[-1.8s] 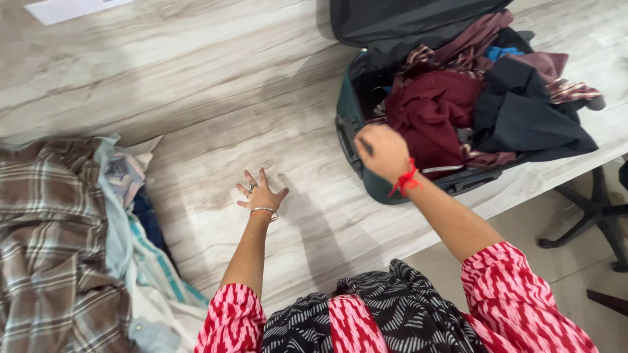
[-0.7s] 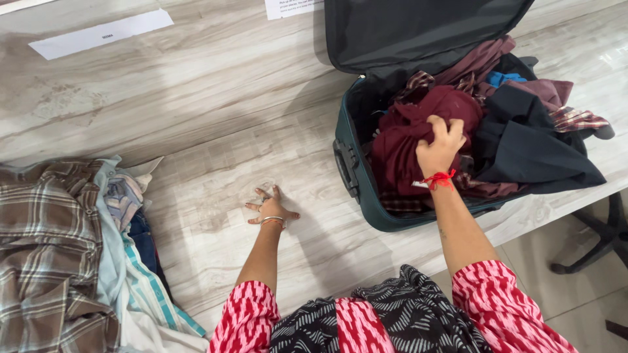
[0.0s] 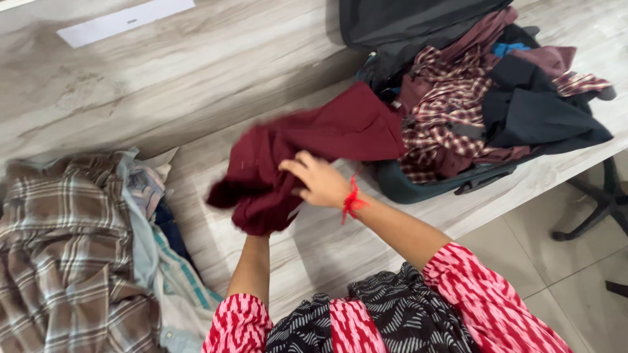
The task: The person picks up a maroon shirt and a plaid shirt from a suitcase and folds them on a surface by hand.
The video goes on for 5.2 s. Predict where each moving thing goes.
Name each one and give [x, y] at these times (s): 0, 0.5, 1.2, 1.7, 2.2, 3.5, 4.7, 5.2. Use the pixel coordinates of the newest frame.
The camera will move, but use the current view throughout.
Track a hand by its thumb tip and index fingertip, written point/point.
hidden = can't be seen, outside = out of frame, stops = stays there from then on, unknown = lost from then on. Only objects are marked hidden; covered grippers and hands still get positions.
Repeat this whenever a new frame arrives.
maroon shirt: [294, 157] [295, 194] [258, 215] [277, 184] [267, 175] [287, 216] [269, 226] [272, 231]
left hand: [264, 186]/[269, 176] [235, 216]/[246, 201] [182, 183]/[191, 165] [261, 200]/[259, 192] [301, 212]/[278, 197] [217, 258]/[229, 248] [216, 192]/[195, 181] [213, 207]/[196, 194]
right hand: [299, 193]/[287, 167] [319, 219]/[319, 210] [327, 219]/[327, 210] [350, 185]/[345, 175] [331, 200]/[310, 179] [407, 215]/[396, 214] [272, 200]/[292, 161] [281, 200]/[306, 170]

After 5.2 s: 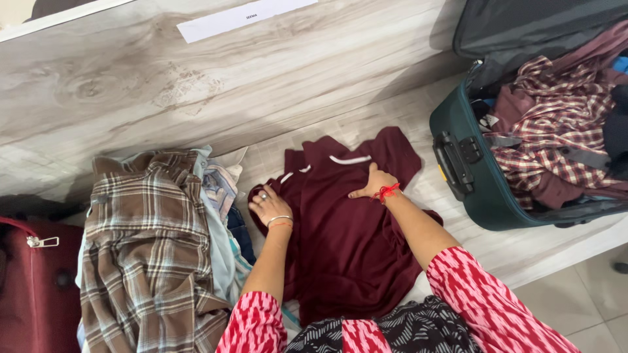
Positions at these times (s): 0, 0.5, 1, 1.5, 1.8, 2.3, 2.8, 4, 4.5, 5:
maroon shirt: [339, 230] [343, 248] [345, 248] [345, 248] [346, 248] [348, 253] [367, 269] [382, 261] [382, 287] [377, 263]
left hand: [278, 200]/[263, 185] [283, 227]/[280, 206] [289, 227]/[282, 208] [289, 227]/[282, 208] [283, 224]/[282, 208] [290, 222]/[285, 214] [316, 241]/[311, 235] [317, 199]/[309, 189] [343, 208]/[344, 194] [320, 189]/[317, 181]
right hand: [351, 199]/[377, 169] [370, 227]/[392, 209] [374, 230]/[394, 215] [373, 229]/[396, 208] [376, 224]/[399, 209] [371, 207]/[376, 188] [407, 225]/[409, 211] [448, 193]/[441, 183] [409, 229]/[384, 215] [416, 183]/[414, 167]

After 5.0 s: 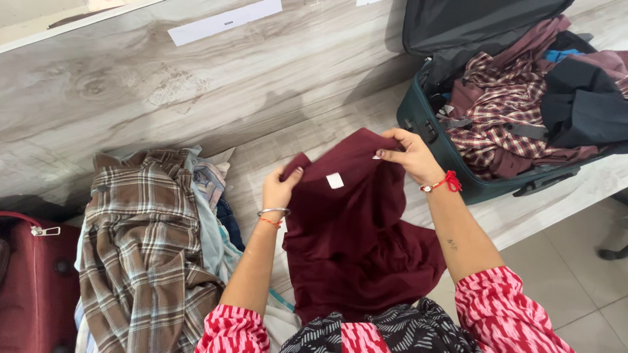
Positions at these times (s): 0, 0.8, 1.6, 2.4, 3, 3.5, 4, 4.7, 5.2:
maroon shirt: [355, 230] [357, 247] [435, 195] outside outside [158, 326] [160, 313] stops
left hand: [301, 170]/[299, 164] [341, 157]/[330, 140] [376, 243]/[381, 244] outside outside outside [165, 283]/[125, 280] [163, 277]/[118, 276] [164, 281]/[120, 281]
right hand: [381, 154]/[378, 141] [348, 175]/[341, 144] [528, 111]/[509, 93] [354, 213]/[344, 204] [146, 194]/[114, 185] [142, 228]/[137, 196] [137, 278]/[122, 240] [137, 272]/[125, 238] [221, 236]/[208, 209]

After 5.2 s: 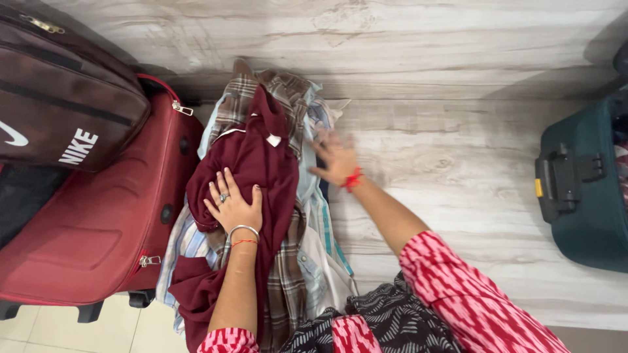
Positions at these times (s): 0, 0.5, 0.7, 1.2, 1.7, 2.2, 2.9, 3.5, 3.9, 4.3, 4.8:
maroon shirt: [245, 211] [253, 208] [253, 206] [311, 156] stops
red plaid shirt with grey collar: outside outside outside outside outside outside outside outside [528, 168] [398, 155] [406, 181]
left hand: [256, 187]/[224, 169] [257, 188]/[226, 170] [258, 188]/[227, 172] [416, 182]/[398, 147] [459, 178]/[448, 152] [461, 176]/[449, 151] [460, 175]/[449, 151] [471, 191]/[450, 152] [450, 219]/[448, 181] [445, 214]/[444, 181] [439, 211]/[441, 184]
right hand: [311, 172]/[311, 142] [461, 186]/[492, 170] [461, 189]/[492, 170] [461, 199]/[491, 169] [567, 174]/[567, 166] outside outside outside [467, 222]/[465, 182] [517, 182]/[525, 165] [500, 179]/[501, 158]

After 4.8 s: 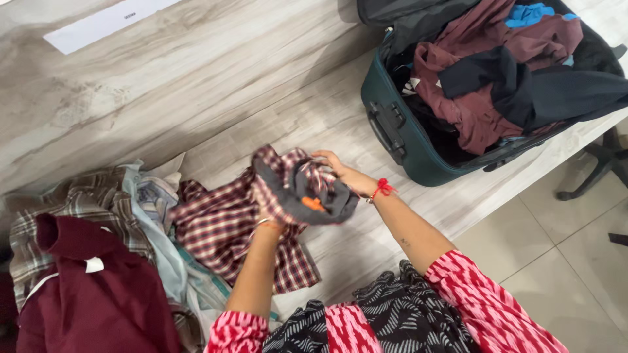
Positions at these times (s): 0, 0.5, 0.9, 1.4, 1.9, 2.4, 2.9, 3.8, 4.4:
red plaid shirt with grey collar: [260, 216] [268, 211] [283, 157] [275, 158] [281, 161] [280, 159] [296, 175] [311, 195] [350, 116]
left hand: [315, 211]/[303, 187] [303, 199]/[303, 190] [250, 159]/[242, 149] [167, 203]/[171, 176] [249, 208]/[216, 201] [233, 205]/[230, 198] [251, 203]/[251, 202] [286, 155]/[303, 144] [349, 207]/[305, 172]
right hand: [321, 177]/[314, 155] [366, 158]/[353, 154] [425, 75]/[414, 66] [377, 171]/[373, 164] [356, 212]/[353, 188] [351, 190]/[342, 183] [391, 210]/[391, 209] [337, 145]/[331, 121] [510, 17]/[464, 22]

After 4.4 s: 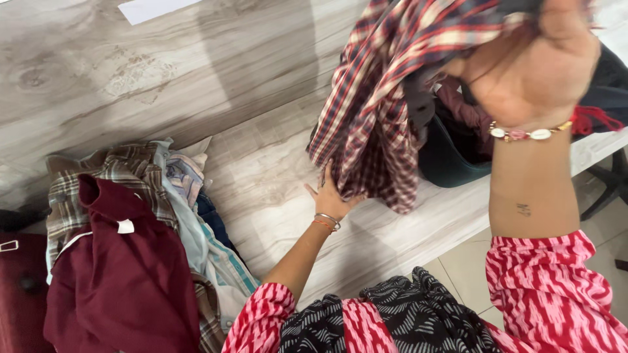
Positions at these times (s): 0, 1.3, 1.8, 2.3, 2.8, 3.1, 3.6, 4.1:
red plaid shirt with grey collar: [383, 103] [340, 159] [347, 164] [329, 195] [328, 189] [327, 184] [328, 165] [324, 158]
left hand: [366, 198]/[327, 160] [265, 206]/[238, 188] [359, 240]/[353, 220] [337, 210]/[328, 210] [337, 199]/[328, 194] [337, 193]/[330, 189] [330, 182]/[326, 171] [330, 171]/[324, 165]
right hand: [559, 5]/[514, 8] [471, 119]/[468, 111] [452, 115]/[481, 85] [350, 199]/[354, 185] [346, 201]/[349, 192] [346, 203]/[348, 189] [354, 174]/[352, 161] [359, 159]/[350, 156]

